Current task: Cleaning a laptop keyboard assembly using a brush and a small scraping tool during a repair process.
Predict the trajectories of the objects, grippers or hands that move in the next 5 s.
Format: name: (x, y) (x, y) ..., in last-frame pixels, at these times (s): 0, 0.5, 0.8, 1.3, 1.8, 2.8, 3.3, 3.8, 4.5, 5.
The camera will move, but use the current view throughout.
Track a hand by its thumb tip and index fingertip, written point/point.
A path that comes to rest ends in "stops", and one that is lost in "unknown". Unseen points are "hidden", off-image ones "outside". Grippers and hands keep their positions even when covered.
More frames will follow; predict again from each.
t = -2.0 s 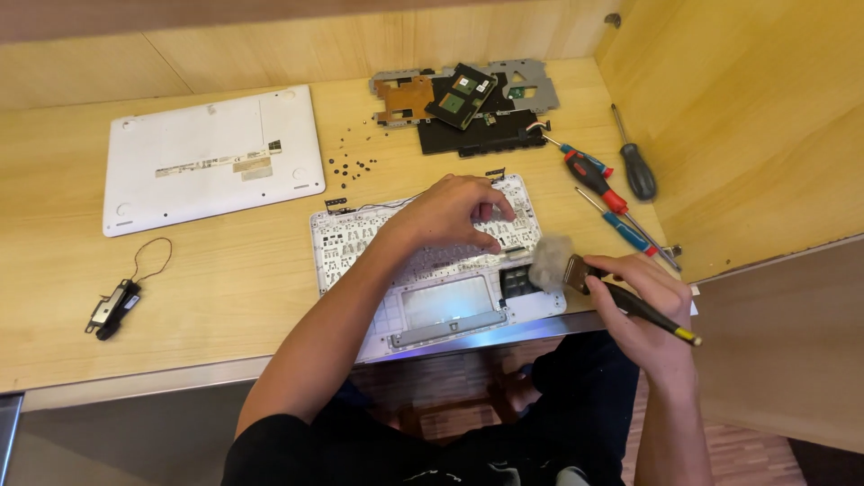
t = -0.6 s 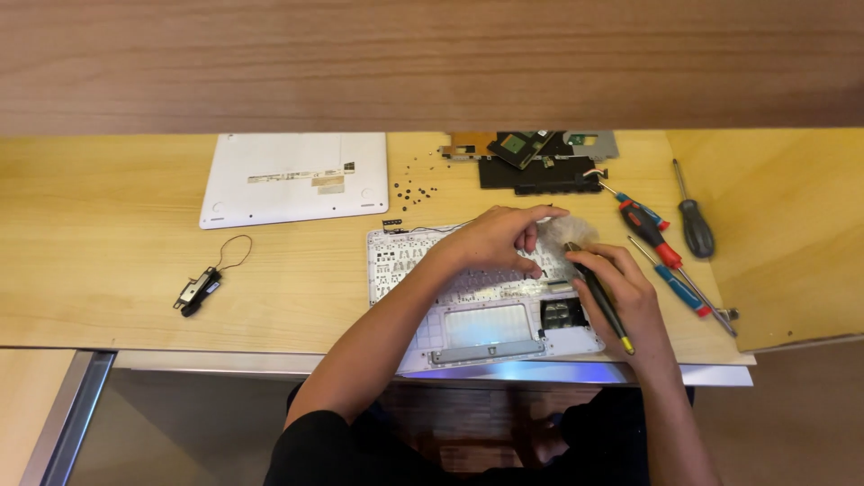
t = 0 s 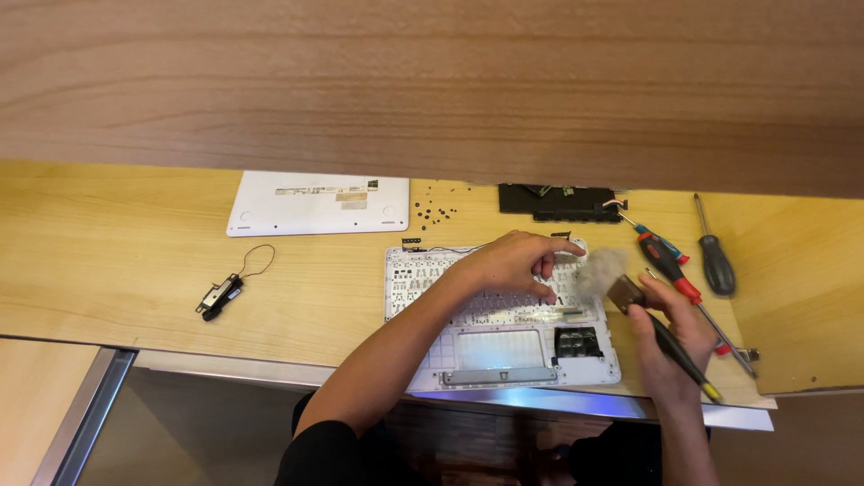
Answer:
black-handled brush with fluffy gray bristles: (648, 324) (638, 308) (650, 313) (652, 329) (689, 341) (633, 281) (596, 266) (642, 273) (611, 260) (628, 368)
left hand: (553, 304)/(582, 256) (551, 302)/(580, 254) (549, 299)/(582, 247) (551, 298)/(582, 247) (549, 299)/(583, 252) (543, 302)/(547, 290) stops
right hand: (635, 308)/(646, 278) (615, 296)/(613, 277) (627, 296)/(630, 278) (614, 315)/(615, 311) (665, 303)/(661, 306) (612, 276)/(614, 287) (583, 263)/(577, 255) (610, 288)/(603, 270) (597, 269)/(595, 256) (618, 382)/(621, 386)

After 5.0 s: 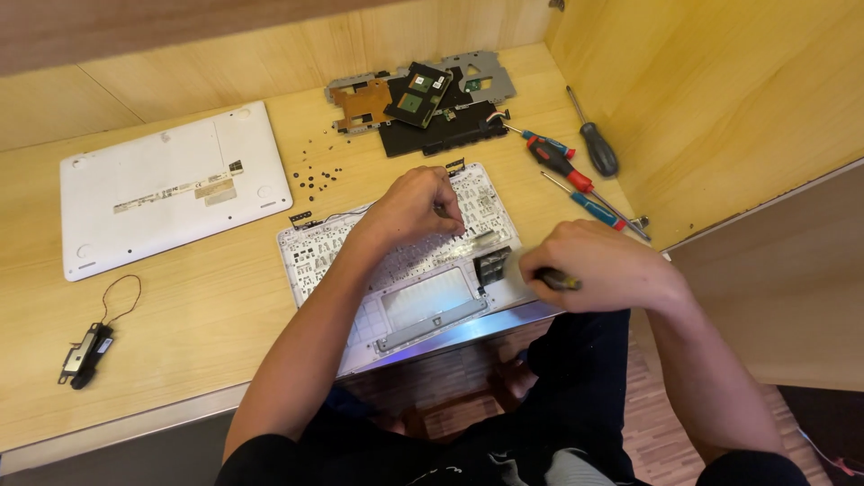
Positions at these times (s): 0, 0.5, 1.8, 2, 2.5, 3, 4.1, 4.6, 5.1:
black-handled brush with fluffy gray bristles: (543, 275) (584, 295) (607, 281) (611, 281) (587, 324) (602, 326) (547, 362) (566, 331) (584, 345)
left hand: (457, 234)/(460, 226) (459, 235)/(462, 226) (460, 235)/(462, 227) (459, 234)/(461, 226) (460, 234)/(461, 222) (464, 236)/(475, 198) stops
right hand: (537, 292)/(542, 294) (550, 289)/(540, 298) (562, 264)/(543, 270) (563, 274)/(546, 280) (540, 319)/(523, 319) (581, 305)/(586, 289) (528, 356)/(508, 328) (551, 327)/(531, 309) (559, 317)/(540, 322)

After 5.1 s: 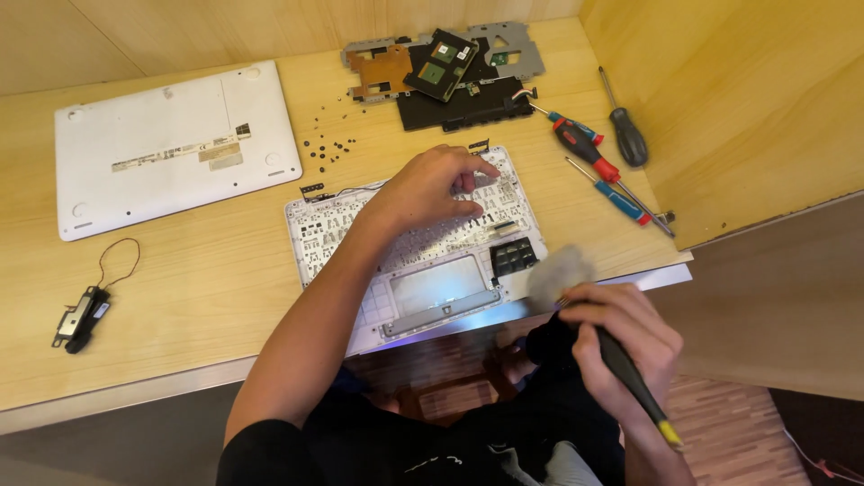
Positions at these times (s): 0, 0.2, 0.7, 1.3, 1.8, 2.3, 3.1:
black-handled brush with fluffy gray bristles: (607, 347) (608, 365) (591, 296) (597, 298) (625, 306) (606, 318) (621, 284)
left hand: (480, 216)/(497, 178) (482, 215)/(498, 178) (483, 217)/(498, 178) (482, 216)/(494, 176) (482, 216)/(495, 177) (482, 216)/(496, 176) (491, 161)/(471, 202)
right hand: (582, 316)/(561, 319) (573, 356)/(552, 367) (567, 310)/(563, 317) (568, 308)/(543, 285) (589, 301)/(573, 284) (583, 312)/(566, 290) (568, 252)/(566, 253)

